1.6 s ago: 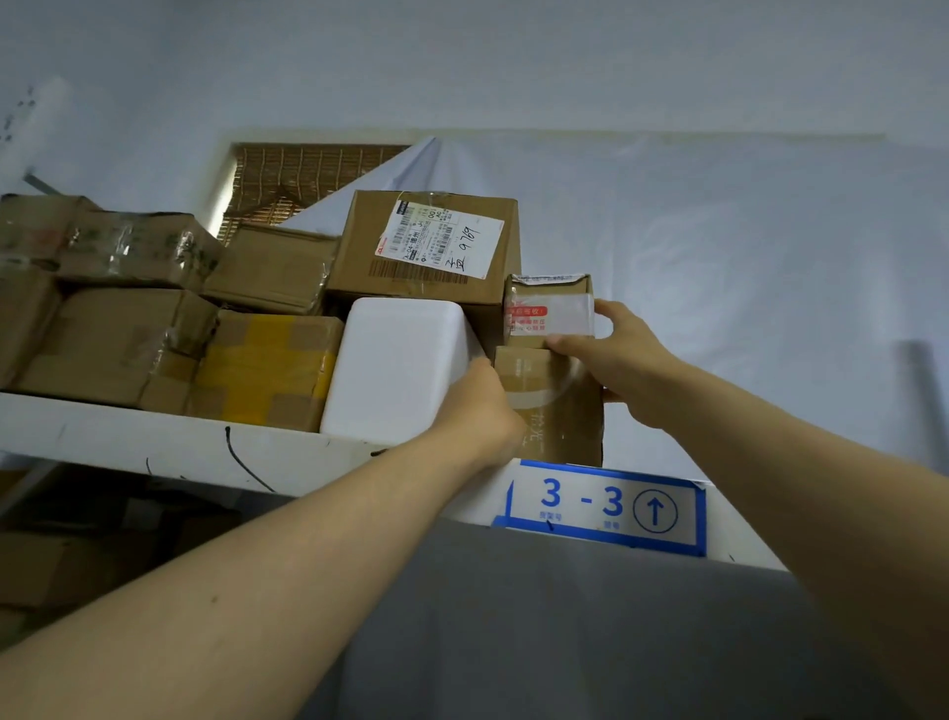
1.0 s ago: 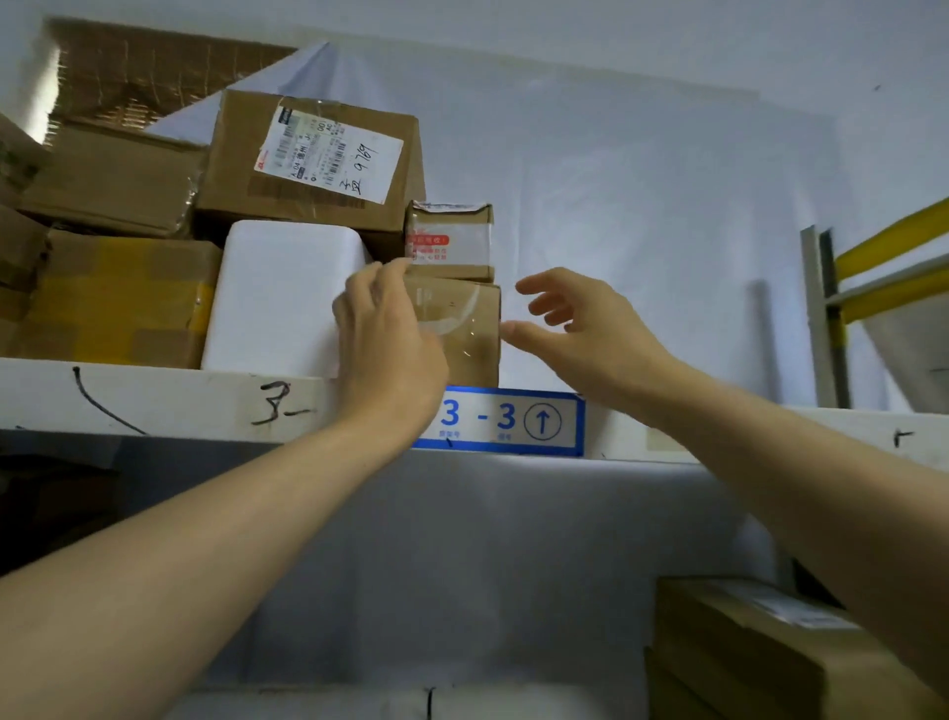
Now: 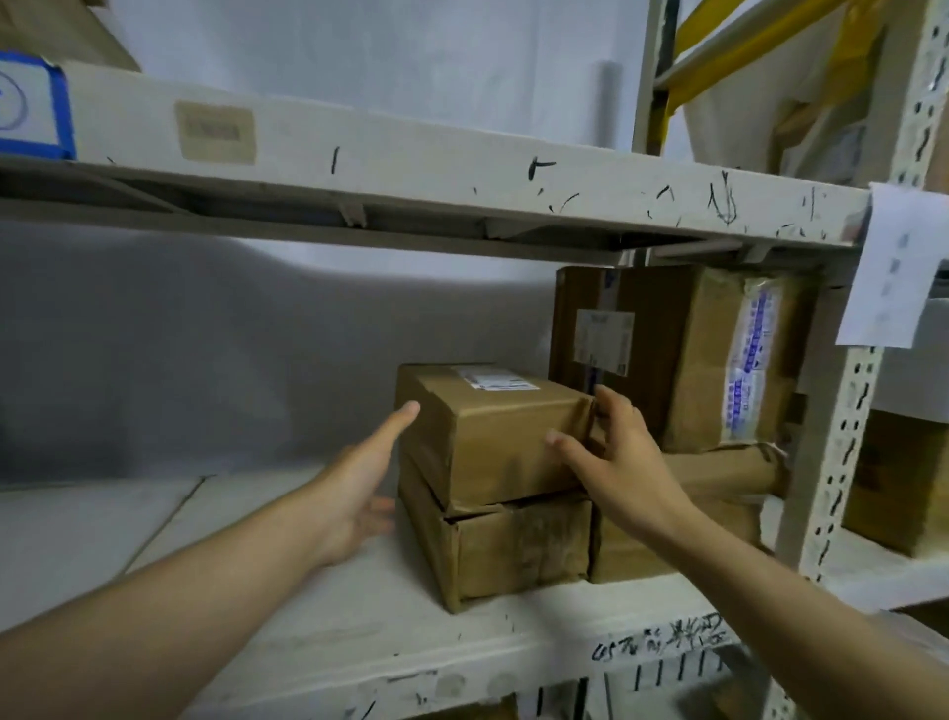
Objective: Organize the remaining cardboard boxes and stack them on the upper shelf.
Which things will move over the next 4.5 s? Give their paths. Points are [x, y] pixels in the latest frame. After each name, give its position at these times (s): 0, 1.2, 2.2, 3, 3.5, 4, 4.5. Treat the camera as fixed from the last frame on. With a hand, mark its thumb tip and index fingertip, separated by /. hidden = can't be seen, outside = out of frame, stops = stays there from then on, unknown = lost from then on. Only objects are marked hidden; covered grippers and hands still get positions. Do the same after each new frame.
smooth small cardboard box with white label: [494, 430] [330, 450] [353, 436] [39, 490] outside hidden hidden
worn taped cardboard box with black-lined label: [497, 537] [489, 521] [445, 546] [297, 544] outside hidden hidden
left hand: [421, 407]/[400, 435] [257, 424]/[292, 450] [248, 443]/[313, 448] outside unknown
right hand: [544, 429]/[594, 376] [488, 475]/[537, 463] [471, 501]/[478, 515] [351, 491]/[356, 498] [70, 487]/[39, 499] unknown

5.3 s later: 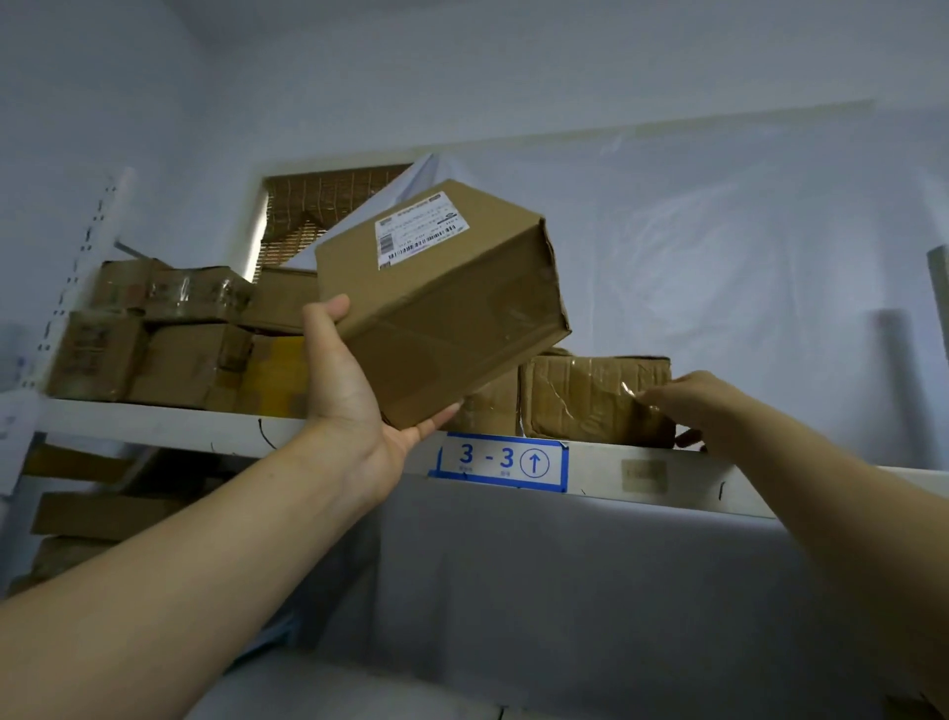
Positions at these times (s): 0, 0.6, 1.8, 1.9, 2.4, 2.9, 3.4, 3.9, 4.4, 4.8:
smooth small cardboard box with white label: [442, 297] [584, 271] [600, 300] [591, 302] [572, 312] stops
left hand: [348, 294]/[390, 317] [542, 255]/[556, 289] [580, 396]/[534, 331] [578, 394]/[532, 328] [574, 391]/[531, 332] [674, 506]/[663, 478] outside outside outside outside
right hand: [643, 398]/[656, 409] [684, 252]/[654, 280] [628, 339]/[653, 330] [620, 343]/[645, 329] [629, 368]/[662, 329] [838, 565]/[833, 535] outside outside outside outside

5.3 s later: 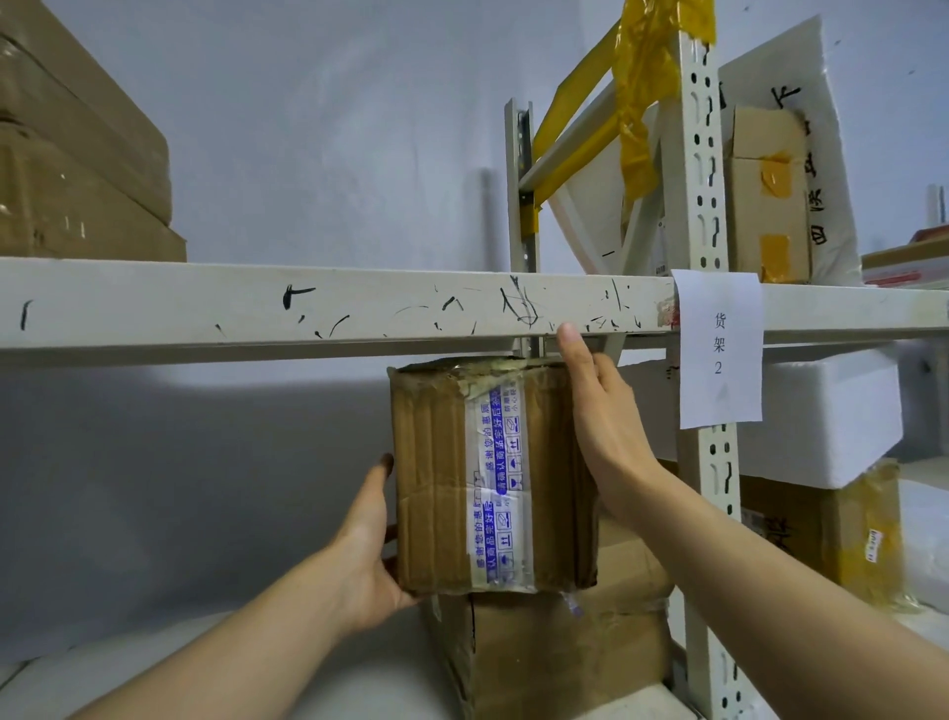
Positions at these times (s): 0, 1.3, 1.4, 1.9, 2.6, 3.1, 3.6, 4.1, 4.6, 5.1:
cardboard box with blue-and-white tape: [494, 475] outside outside hidden outside [213, 133] [190, 148] stops
wide cardboard box with printed Chinese slogan: [552, 638] [552, 638] [552, 638] [552, 638] [552, 638] [552, 638] [552, 638] [552, 638] [532, 593] [500, 588]
left hand: [407, 456]/[436, 516] outside unknown
right hand: [568, 319]/[559, 341] [557, 487]/[481, 584] [810, 536]/[691, 659] unknown

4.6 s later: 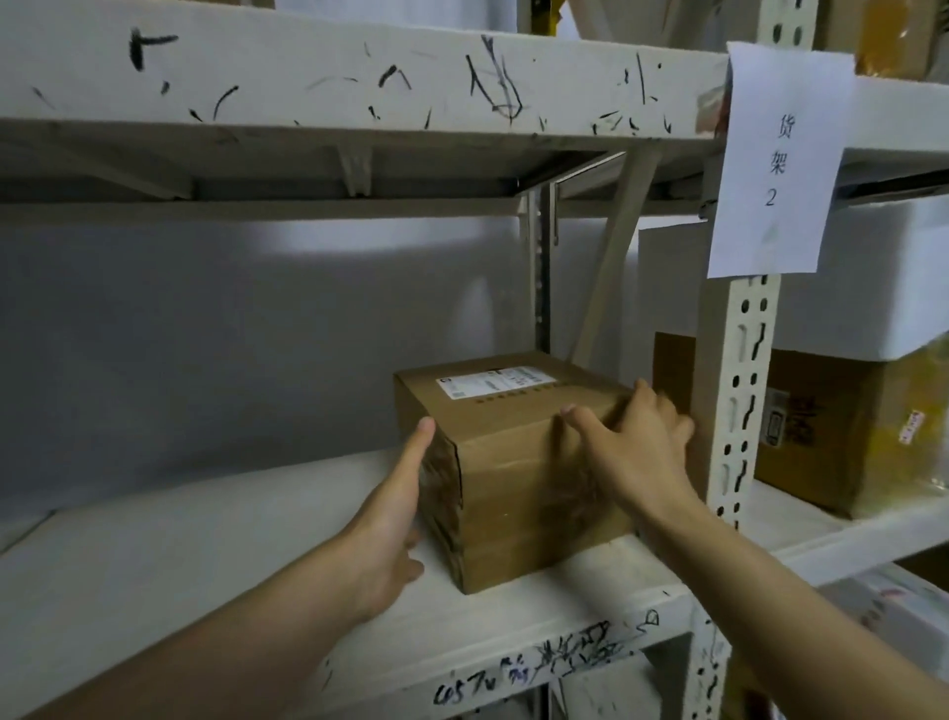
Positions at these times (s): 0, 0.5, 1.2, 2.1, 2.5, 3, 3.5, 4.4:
wide cardboard box with printed Chinese slogan: [519, 463] [511, 456] [396, 517] hidden hidden hidden outside outside
left hand: [433, 416]/[427, 455] [390, 410]/[415, 453] [322, 447]/[340, 466] unknown
right hand: [566, 403]/[636, 372] [578, 381]/[576, 402] [551, 429]/[531, 441] unknown

